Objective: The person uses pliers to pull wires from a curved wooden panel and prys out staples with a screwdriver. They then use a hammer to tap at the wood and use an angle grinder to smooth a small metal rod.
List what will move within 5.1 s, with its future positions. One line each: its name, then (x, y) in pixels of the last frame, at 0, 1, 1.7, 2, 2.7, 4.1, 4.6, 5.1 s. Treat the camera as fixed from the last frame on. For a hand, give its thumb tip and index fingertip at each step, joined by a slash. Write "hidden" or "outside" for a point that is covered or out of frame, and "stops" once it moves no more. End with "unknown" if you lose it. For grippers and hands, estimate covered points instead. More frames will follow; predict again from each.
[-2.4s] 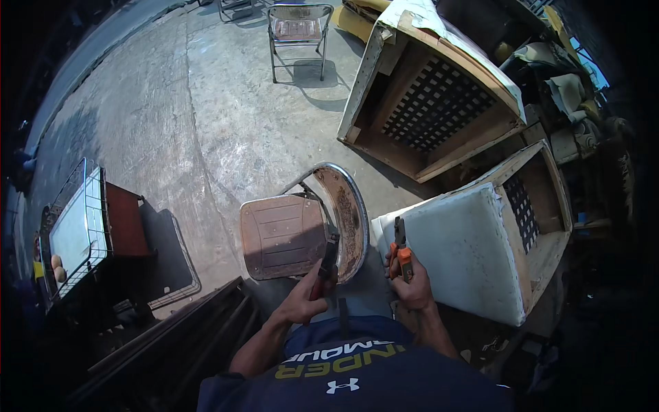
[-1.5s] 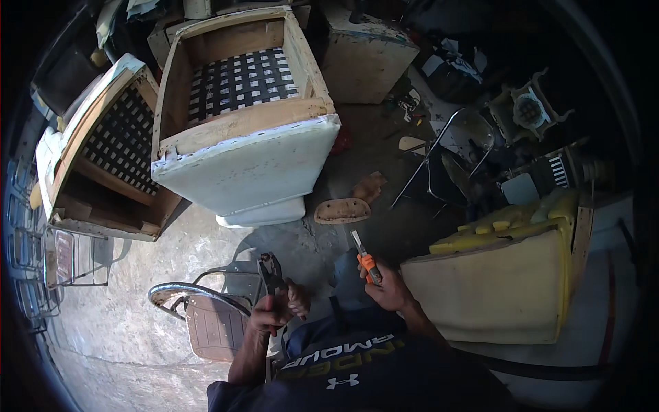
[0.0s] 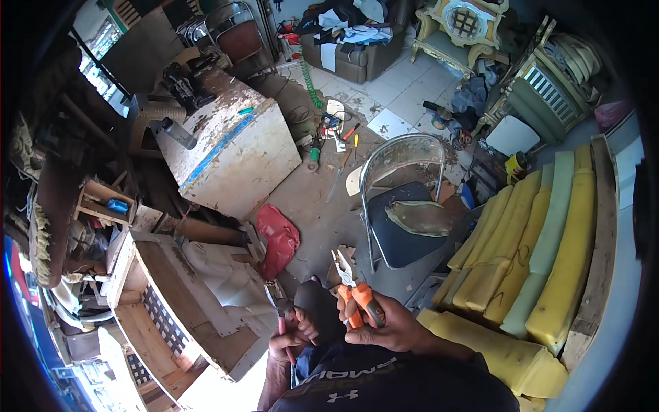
orange-handled pliers: (353, 288) (375, 63) (431, 36) (454, 61) (370, 138) (350, 150) stops
red-handled cutting pliers: (279, 317) (280, 5) outside (451, 16) (413, 122) (393, 131) (405, 131) (405, 131)
curved wooden panel: (355, 181) (355, 181) (355, 181) (355, 181) (355, 181) (355, 181) (355, 181) (370, 181)
left hand: (294, 343)/(299, 318) (274, 96)/(286, 89) (379, 34)/(386, 37) (414, 38)/(422, 44) (401, 114)/(401, 121) (396, 129)/(389, 133) (401, 158)/(403, 166) (387, 174)/(392, 177)
right hand: (347, 340)/(345, 314) (360, 72)/(365, 66) (422, 37)/(423, 35) (442, 53)/(445, 56) (372, 128)/(368, 130) (376, 141)/(376, 143) (354, 143)/(350, 147) (355, 143)/(350, 149)

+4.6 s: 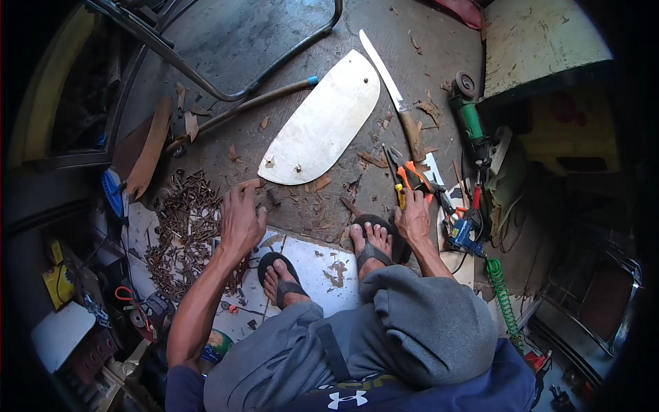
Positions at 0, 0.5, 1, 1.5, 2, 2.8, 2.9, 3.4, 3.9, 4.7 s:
curved wooden panel: (322, 121) (323, 115) (287, 161) (289, 160) (290, 163) (302, 230) (301, 229) (296, 231) (295, 231) (307, 233)
yellow-handled screwdriver: (398, 187) (398, 187) (408, 197) (399, 206) (403, 206) (390, 232) (391, 235) (382, 229) (380, 229) (355, 212)
left hand: (262, 211)/(250, 185) (284, 147)/(270, 145) (237, 212)/(237, 199) (311, 154)/(287, 119) (310, 150)/(285, 124) (328, 205)/(306, 194) (325, 205)/(303, 196) (316, 202)/(293, 196) (318, 201)/(296, 195) (319, 214)/(309, 200)
right hand: (398, 206)/(405, 192) (397, 208)/(402, 188) (410, 216)/(416, 198) (403, 221)/(407, 203) (407, 223)/(411, 205) (404, 243)/(399, 229) (406, 246)/(400, 231) (395, 240)/(391, 226) (392, 241)/(388, 227) (371, 209)/(374, 205)

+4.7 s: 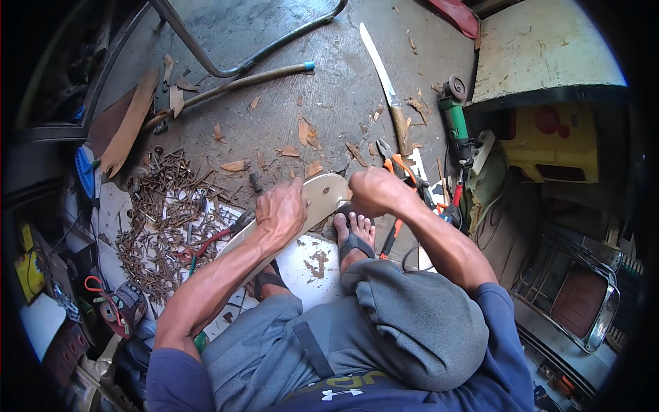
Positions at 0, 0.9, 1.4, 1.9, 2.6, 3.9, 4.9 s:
orange-handled pliers: (392, 162) (392, 162) (392, 162) (392, 162) (392, 162) (392, 162) (357, 209)
curved wooden panel: (293, 219) (282, 219) (280, 219) (283, 223) (283, 224) (270, 238) (266, 238)
yellow-handled screwdriver: (345, 201) (405, 226) (414, 220) stops
left hand: (306, 201)/(296, 186) (295, 193)/(279, 183) (293, 192)/(276, 182) (297, 196)/(281, 189) (298, 204)/(284, 195) (309, 206)/(308, 180) (300, 193)/(299, 169)
right hand: (361, 199)/(362, 196) (412, 239)/(413, 230) (356, 194)/(360, 188) (347, 208)/(347, 201) (345, 208)/(354, 192) (348, 186)/(354, 162) (369, 232)/(361, 214)

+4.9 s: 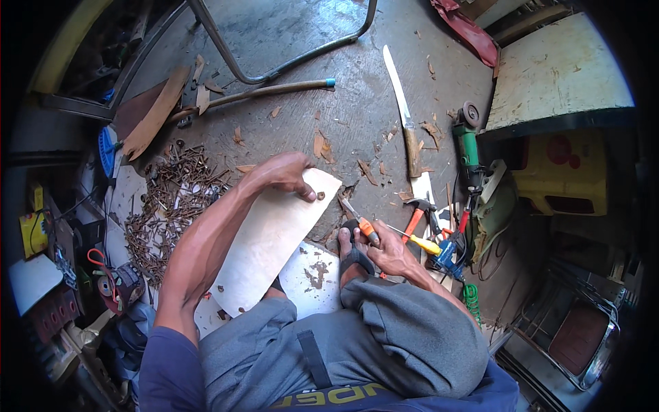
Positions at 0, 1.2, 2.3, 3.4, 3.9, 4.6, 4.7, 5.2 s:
orange-handled pliers: (361, 224) (347, 227) (345, 228) (352, 229) (351, 232) (398, 248) stops
curved wooden panel: (270, 240) (278, 248) (273, 247) (277, 245) (278, 247) (295, 216) (301, 212) (297, 202)
left hand: (308, 201)/(310, 179) (319, 213)/(315, 192) (313, 213)/(309, 189) (321, 210)/(318, 188) (319, 211)/(318, 189) (332, 163)/(326, 150) (339, 156)/(335, 143) (334, 174)/(333, 143)
right hand: (370, 247)/(365, 229) (355, 249)/(356, 231) (356, 252)/(355, 234) (360, 255)/(351, 230) (357, 254)/(354, 236) (397, 246)/(411, 237) (400, 242)/(415, 234) (412, 239)/(423, 225)

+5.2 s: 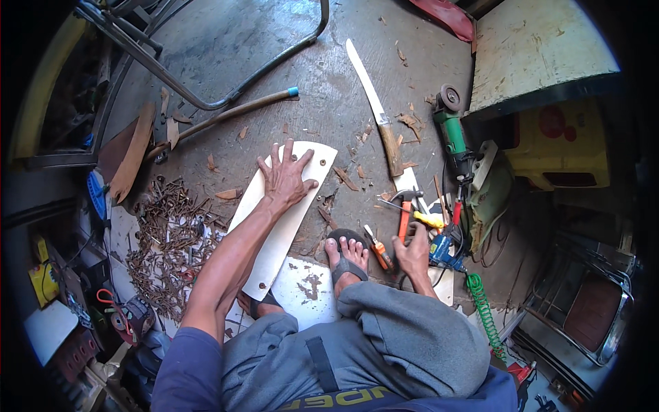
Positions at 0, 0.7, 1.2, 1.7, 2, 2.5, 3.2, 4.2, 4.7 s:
curved wooden panel: (282, 218) (282, 216) (280, 217) (279, 218) (281, 219) (292, 218) (298, 192) (298, 195) (262, 197)
orange-handled claw hammer: (404, 220) (369, 203) (344, 179) (343, 178) (356, 179) (368, 191) (376, 182) (369, 178) (422, 215)
left hand: (315, 185)/(310, 153) (316, 185)/(312, 153) (316, 185)/(313, 153) (318, 183)/(313, 151) (319, 185)/(314, 152) (330, 189)/(326, 161) (343, 160)/(333, 137) (337, 155)/(324, 132) (249, 191)/(236, 167)
right hand: (405, 239)/(415, 224) (371, 215)/(373, 201) (343, 188)/(348, 171) (343, 189)/(349, 174) (352, 190)/(358, 179) (363, 201)/(369, 190) (373, 189)/(378, 183) (368, 190)/(375, 186) (392, 209)/(400, 197)

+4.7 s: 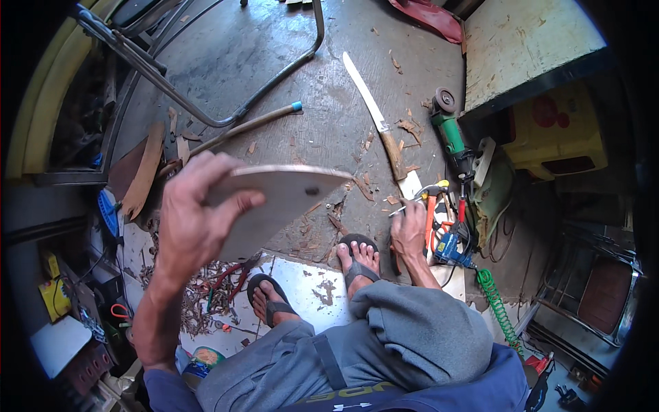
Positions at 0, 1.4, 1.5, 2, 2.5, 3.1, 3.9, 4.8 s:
curved wooden panel: (273, 204) (240, 231) (240, 230) (238, 230) (242, 210) (236, 212) (213, 228) (176, 212)
thin dark metal prying tool: (409, 230) (409, 230) (409, 230) (409, 230) (407, 232) (406, 233) (274, 260) (243, 269)
left hand: (260, 200)/(247, 179) (288, 283)/(296, 272) (289, 283)/(296, 271) (291, 283)/(297, 270) (310, 273)/(303, 254) (291, 244)/(292, 235) (257, 272)/(248, 259) (229, 282)/(230, 278)
right hand: (397, 211)/(404, 198) (317, 245)/(315, 236) (314, 253)/(313, 245) (310, 259)/(308, 252) (399, 210)/(395, 201) (405, 243)/(411, 237) (296, 262)/(270, 255) (264, 276)/(249, 263)

